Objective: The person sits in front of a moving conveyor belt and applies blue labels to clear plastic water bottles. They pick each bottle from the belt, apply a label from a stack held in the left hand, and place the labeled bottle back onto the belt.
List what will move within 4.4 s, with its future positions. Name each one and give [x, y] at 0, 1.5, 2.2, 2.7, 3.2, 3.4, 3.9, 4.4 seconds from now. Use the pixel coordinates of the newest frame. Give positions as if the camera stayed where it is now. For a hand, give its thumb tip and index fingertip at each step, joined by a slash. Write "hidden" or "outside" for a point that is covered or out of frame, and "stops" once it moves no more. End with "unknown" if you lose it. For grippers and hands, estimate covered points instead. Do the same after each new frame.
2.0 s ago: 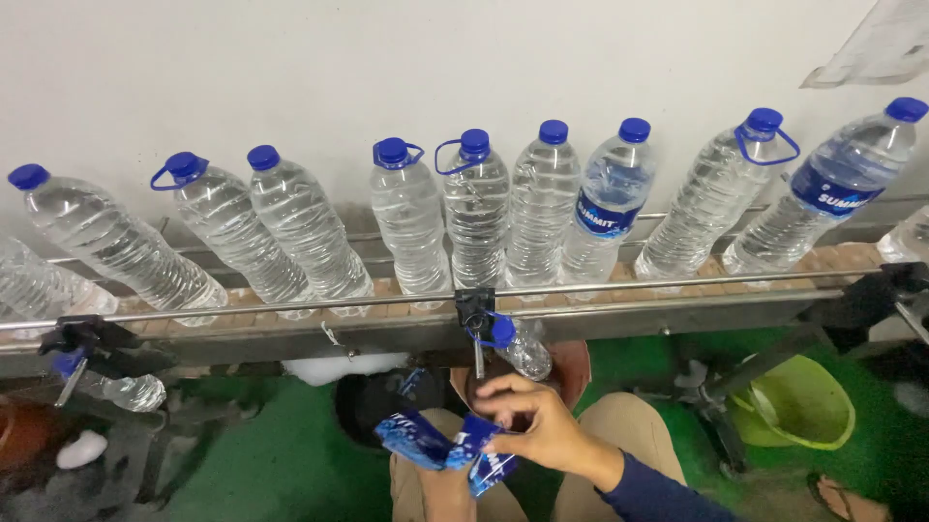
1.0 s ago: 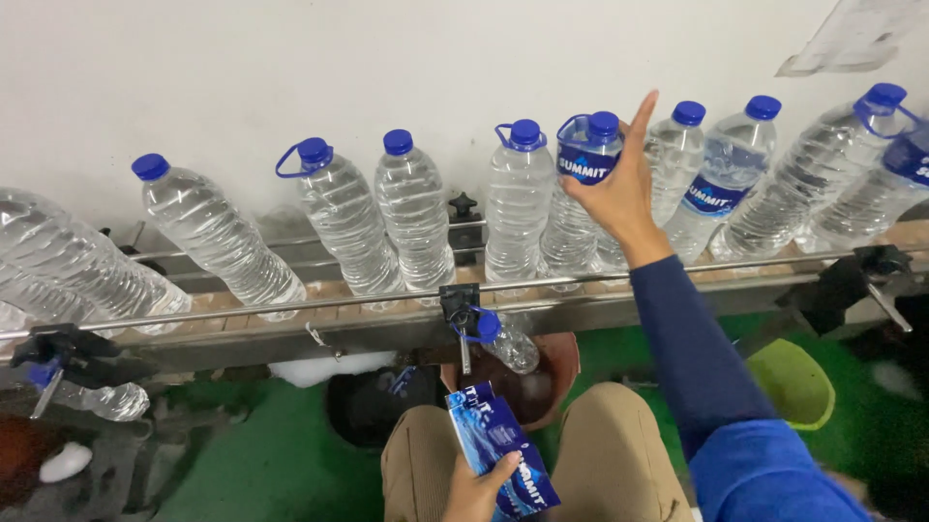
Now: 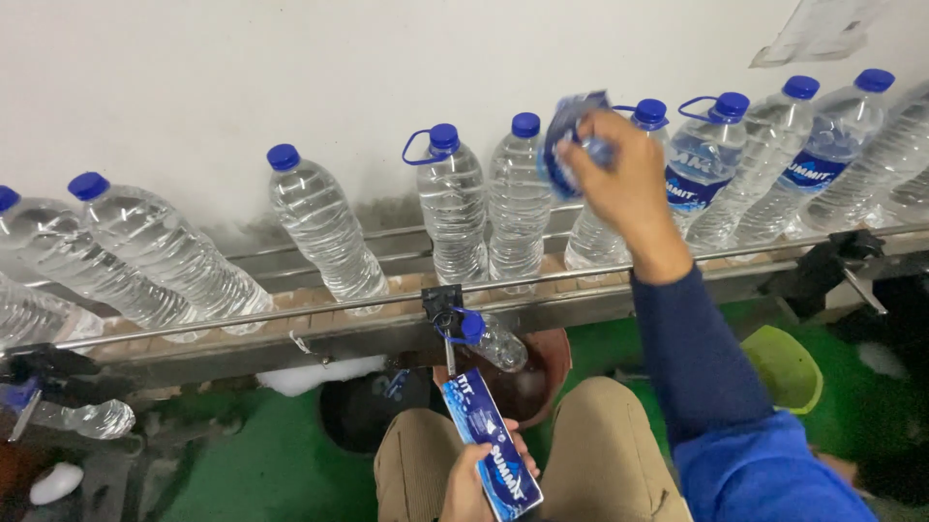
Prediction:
stack of blue labels: [491, 444] [445, 422] [531, 443] [514, 443] [439, 422] [488, 423] [527, 454] [530, 459]
blue sleeve label: [573, 142] outside outside outside outside outside outside hidden
blue sleeve label: hidden [511, 410] [611, 126] [670, 168] [771, 158] stops
blue sleeve label: hidden hidden hidden hidden [519, 412] [550, 390] [611, 127] [675, 150]
left hand: [492, 442]/[515, 426] [488, 427]/[454, 421] [539, 442]/[534, 433] [532, 443]/[511, 425] [488, 419]/[458, 411] [502, 433]/[511, 421] [532, 484]/[558, 474] [548, 459]/[517, 429]
right hand: [566, 145]/[575, 151] [505, 421]/[505, 411] [576, 140]/[600, 76] [633, 182]/[739, 134] [519, 430]/[515, 405] [567, 376]/[559, 379] [590, 129]/[624, 77] [634, 166]/[758, 119]

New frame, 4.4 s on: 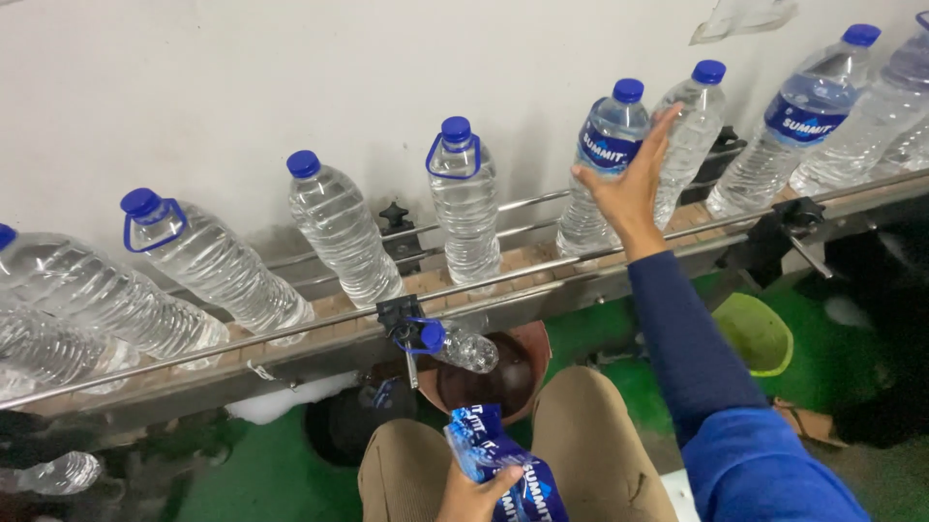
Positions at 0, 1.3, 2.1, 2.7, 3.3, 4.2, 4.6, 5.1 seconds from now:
stack of blue labels: [501, 464] [487, 452] [471, 451] [449, 434] [492, 452] stops
blue sleeve label: [610, 145] [865, 110] [865, 110] [865, 110] [865, 110] hidden hidden hidden
blue sleeve label: hidden [542, 93] [620, 163] outside stops
blue sleeve label: hidden hidden hidden hidden [604, 82] [655, 116] [721, 108] [756, 140]
left hand: [517, 463]/[489, 435] [492, 460]/[515, 438] [496, 450]/[479, 431] [486, 430]/[444, 405] [496, 458]/[517, 437] [514, 449]/[492, 436] [509, 453]/[490, 446] [513, 448]/[485, 436]
right hand: [575, 162]/[685, 108] [522, 119]/[538, 128] [592, 163]/[688, 108] [519, 379]/[527, 302] [560, 114]/[576, 117] [655, 106]/[699, 55] [695, 109]/[811, 58] [702, 160]/[837, 121]

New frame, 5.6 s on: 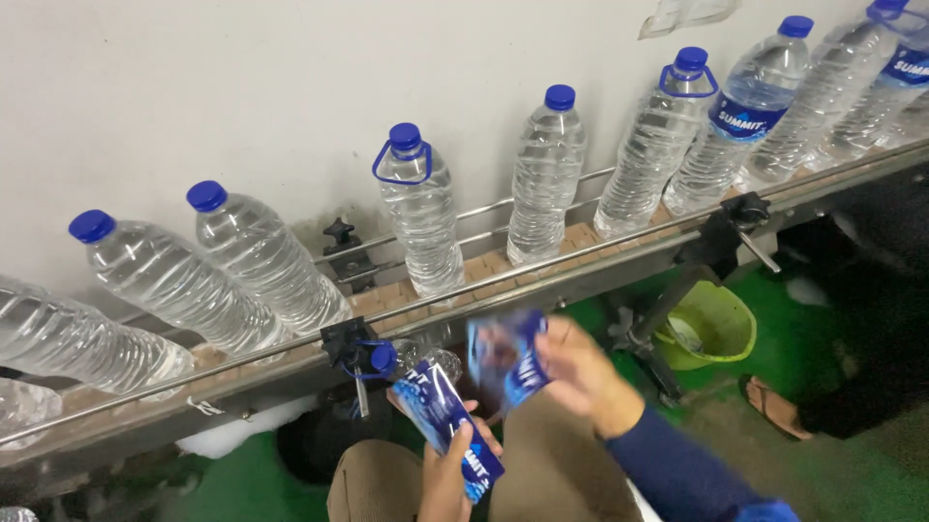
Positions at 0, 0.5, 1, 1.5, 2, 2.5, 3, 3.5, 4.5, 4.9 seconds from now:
stack of blue labels: [447, 428] [485, 447] [463, 454] [386, 436] [472, 452] [461, 449] [379, 440] [464, 455] [482, 457] [449, 467]
blue sleeve label: [505, 360] [602, 99] [659, 138] [673, 131] [673, 131] [673, 131] [673, 131] [673, 131] hidden hidden
blue sleeve label: hidden hidden hidden [422, 460] [492, 131] [567, 162] [817, 112] stops
blue sleeve label: hidden hidden hidden hidden hidden hidden [379, 484] [525, 103] [499, 153] [373, 175]
left hand: [460, 419]/[469, 408] [493, 448]/[496, 439] [485, 452]/[459, 440] [432, 430]/[410, 415] [476, 448]/[490, 429] [478, 446]/[459, 433] [441, 433]/[418, 419] [471, 458]/[488, 436] [496, 454]/[480, 440] [464, 462]/[444, 451]
right hand: [535, 338]/[527, 340] [590, 89]/[633, 31] [630, 145]/[732, 118] [487, 436]/[492, 435] [498, 125]/[523, 68] [554, 168]/[649, 101] [481, 439]/[475, 440] [530, 126]/[543, 111] [526, 84]/[538, 103] [421, 168]/[422, 130]

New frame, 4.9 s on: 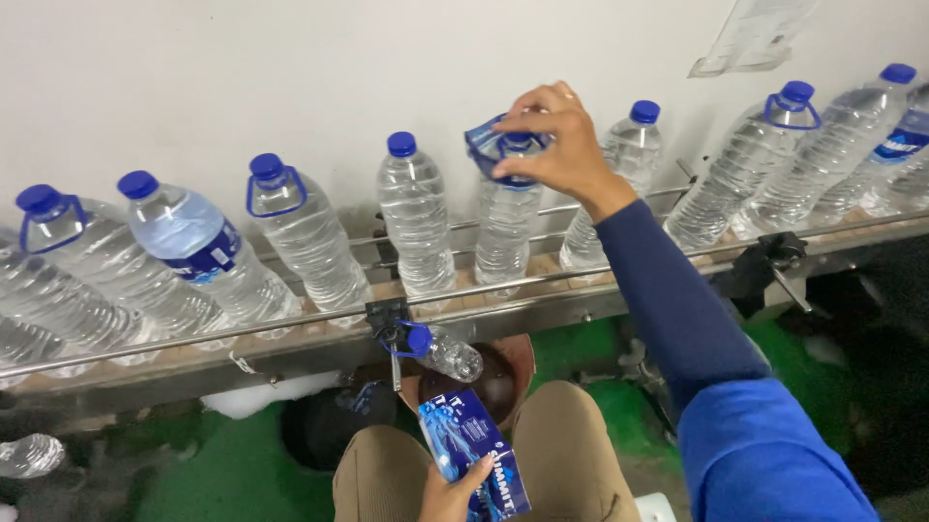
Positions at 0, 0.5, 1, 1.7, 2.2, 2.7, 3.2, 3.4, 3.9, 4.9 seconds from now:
stack of blue labels: [473, 452] [485, 439] [414, 436] [467, 443] [484, 443] [467, 452] [462, 450] [474, 448] [457, 444] [475, 449]
blue sleeve label: [501, 148] [570, 170] [712, 152] [712, 152] [712, 152] [712, 152] [712, 152] [712, 152] hidden hidden
blue sleeve label: hidden hidden [454, 391] [552, 94] [487, 103] [502, 148] [550, 146] [581, 139] [807, 144] [807, 144]
left hand: [491, 448]/[468, 439] [498, 443]/[486, 431] [455, 429]/[424, 414] [478, 446]/[490, 431] [499, 441]/[487, 432] [483, 446]/[467, 435] [479, 444]/[461, 436] [486, 445]/[473, 437] [480, 438]/[452, 422] [486, 454]/[495, 446]
right hand: [498, 162]/[503, 128] [556, 194]/[630, 124] [466, 432]/[466, 399] [532, 151]/[544, 127] [498, 145]/[521, 158] [502, 146]/[555, 145] [568, 148]/[609, 101] [570, 144]/[672, 85] [541, 286]/[608, 232] [530, 142]/[566, 86]

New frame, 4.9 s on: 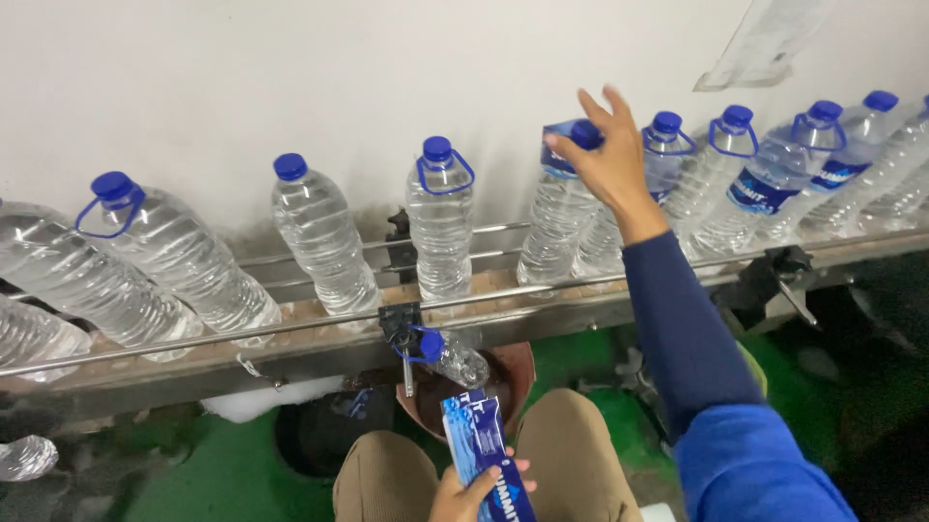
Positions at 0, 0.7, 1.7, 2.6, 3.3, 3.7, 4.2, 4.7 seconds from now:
stack of blue labels: [485, 455] [437, 445] [473, 450] [389, 438] [477, 455] [465, 457] [432, 430] [488, 447]
blue sleeve label: [566, 149] [844, 167] [844, 167] [844, 167] [844, 167] hidden hidden hidden
blue sleeve label: hidden hidden [544, 147] [726, 190] stops
blue sleeve label: hidden hidden hidden [450, 441] [534, 158] [578, 201] [752, 172] [752, 172]
blue sleeve label: hidden hidden hidden hidden hidden hidden [498, 417] [613, 146]
left hand: [497, 461]/[505, 453] [476, 437]/[447, 419] [487, 447]/[466, 437] [434, 430]/[415, 419] [482, 458]/[488, 452] [484, 451]/[458, 441] [471, 434]/[460, 419] [494, 456]/[507, 439]
right hand: [546, 149]/[582, 93] [495, 403]/[511, 321] [531, 169]/[611, 89] [495, 439]/[487, 436] [516, 167]/[569, 100] [545, 219]/[642, 171] [528, 400]/[519, 406] [568, 161]/[572, 116]

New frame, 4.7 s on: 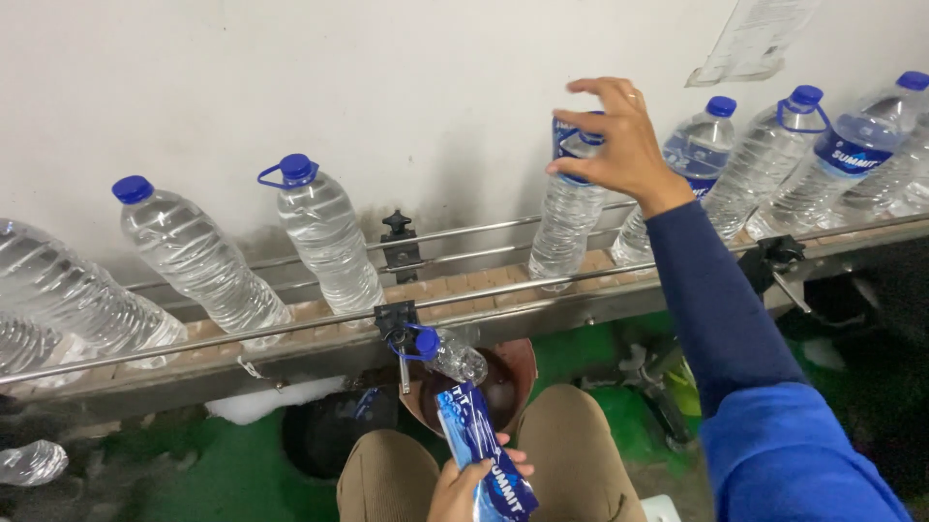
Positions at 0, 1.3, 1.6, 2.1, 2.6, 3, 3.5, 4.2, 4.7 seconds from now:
stack of blue labels: [485, 449] [354, 478] [472, 475] [448, 469] [446, 448] [373, 448] [447, 461] [441, 464] [360, 451]
blue sleeve label: [576, 145] [639, 186] [639, 186] [639, 186] [639, 186] hidden hidden hidden hidden
blue sleeve label: hidden [390, 440] [301, 238] [406, 176] [563, 205] stops
blue sleeve label: hidden hidden hidden hidden hidden [418, 421] [429, 141] [500, 207] [557, 204]
left hand: [490, 458]/[504, 441] [400, 444]/[378, 465] [465, 486]/[495, 477] [457, 484]/[485, 479] [460, 449]/[442, 433] [413, 432]/[384, 427] [455, 461]/[475, 453] [458, 458]/[438, 436] [408, 445]/[384, 431]
right hand: [559, 166]/[562, 122] [442, 431]/[440, 431] [437, 218]/[440, 225] [457, 167]/[489, 100] [490, 251]/[569, 191] [431, 426]/[434, 416] [424, 141]/[461, 145] [485, 222]/[573, 162] [447, 457]/[445, 446]

